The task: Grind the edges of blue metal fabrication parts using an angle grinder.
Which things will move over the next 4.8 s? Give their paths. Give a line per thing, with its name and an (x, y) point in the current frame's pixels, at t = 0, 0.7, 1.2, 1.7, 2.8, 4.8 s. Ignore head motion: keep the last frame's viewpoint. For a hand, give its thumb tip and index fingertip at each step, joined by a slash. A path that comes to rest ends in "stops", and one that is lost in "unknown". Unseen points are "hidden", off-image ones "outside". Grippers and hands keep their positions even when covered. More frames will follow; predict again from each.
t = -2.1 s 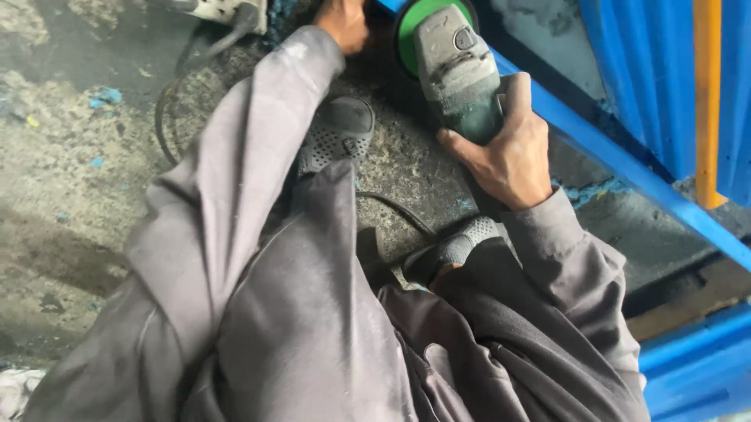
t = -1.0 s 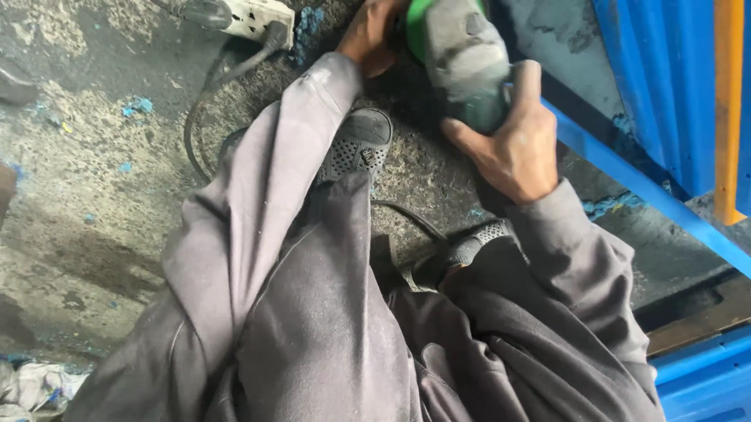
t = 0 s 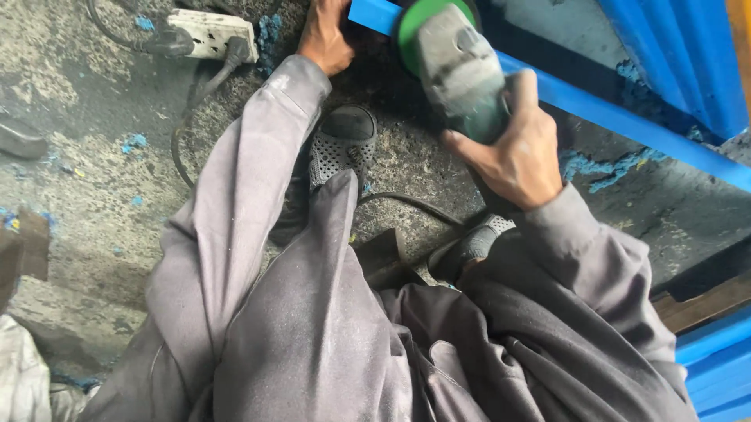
angle grinder with green disc: (472, 96) (659, 234) (662, 298) (655, 308) (616, 286) (598, 283)
long blue metal part: (593, 109) (594, 122) (609, 116) (671, 133) hidden hidden
left hand: (341, 31)/outside (379, 28)/outside (531, 120)/(559, 63) (626, 153)/(633, 117) unknown
right hand: (451, 133)/(508, 89) (622, 244)/(663, 247) (635, 296)/(663, 303) (641, 312)/(652, 309) (612, 291)/(619, 287) (583, 289)/(596, 286)

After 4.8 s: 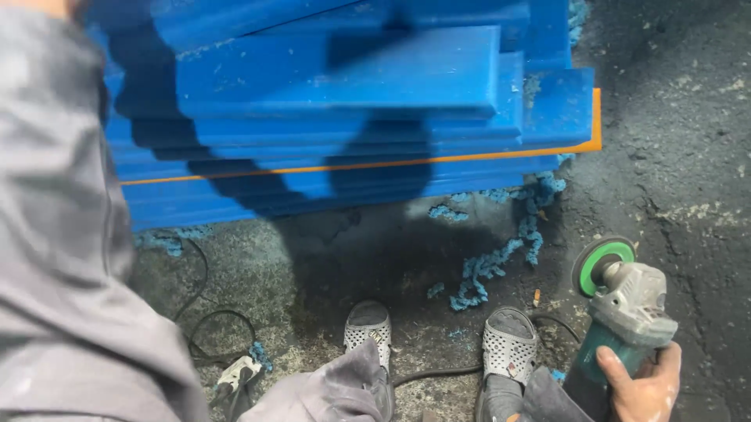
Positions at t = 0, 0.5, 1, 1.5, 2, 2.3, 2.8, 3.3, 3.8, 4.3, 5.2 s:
angle grinder with green disc: (622, 331) (625, 332) (626, 335) (613, 325) (642, 345) (604, 342) (441, 270) (593, 263) (585, 243) (599, 223) (739, 247)
long blue metal part: hidden hidden hidden (335, 104) (420, 205) (430, 216) (400, 222) (413, 222) (414, 216) (425, 206) (431, 199)
right hand: (599, 351)/(637, 335) (604, 343)/(643, 325) (600, 349)/(644, 333) (585, 340)/(629, 320) (612, 355)/(664, 338) (566, 348)/(625, 342) (434, 294)/(469, 258) (551, 284)/(598, 270) (559, 264)/(606, 240) (582, 246)/(634, 214) (726, 228)/(750, 223)

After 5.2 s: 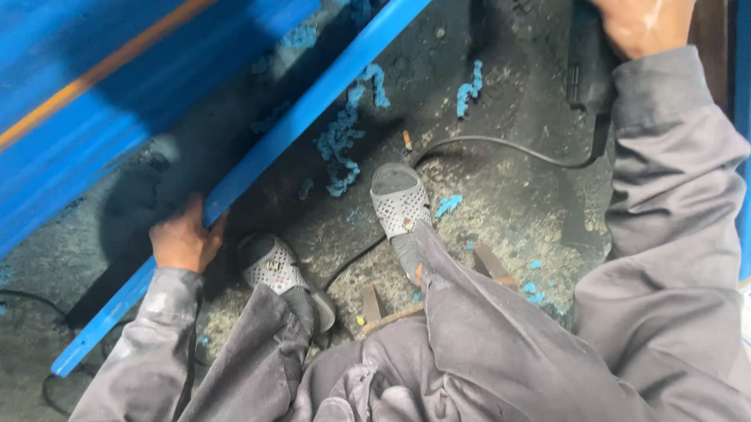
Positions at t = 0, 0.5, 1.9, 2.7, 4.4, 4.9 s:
angle grinder with green disc: (590, 41) hidden (291, 191) (217, 249) (202, 232) (124, 323)
long blue metal part: (287, 129) (289, 130) (246, 155) (237, 182) (241, 162) (270, 151)
left hand: (222, 215)/(200, 204) (222, 215)/(202, 200) (139, 274)/(124, 274) (167, 256)/(155, 246) (140, 280)/(132, 281) (207, 258)/(208, 261)

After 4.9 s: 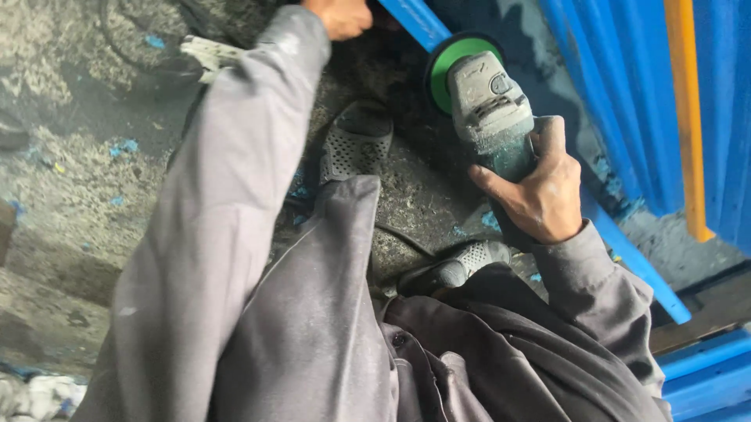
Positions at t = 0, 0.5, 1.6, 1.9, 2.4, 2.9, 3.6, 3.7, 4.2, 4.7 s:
angle grinder with green disc: (502, 138) (412, 76) (535, 172) (508, 143) (518, 127) (601, 260) (616, 344) (617, 346) (617, 358) (591, 354)
long blue metal part: (528, 141) hidden (555, 152) (546, 144) (551, 157) (556, 170) (589, 186) (594, 193) (610, 184) (639, 202)
right hand: (474, 169)/(530, 132) (390, 114)/(443, 65) (502, 195)/(556, 167) (483, 171)/(539, 139) (484, 151)/(545, 124) (570, 265)/(611, 263) (590, 340)/(626, 347) (594, 346)/(628, 352) (615, 361)/(617, 355) (595, 357)/(586, 351)

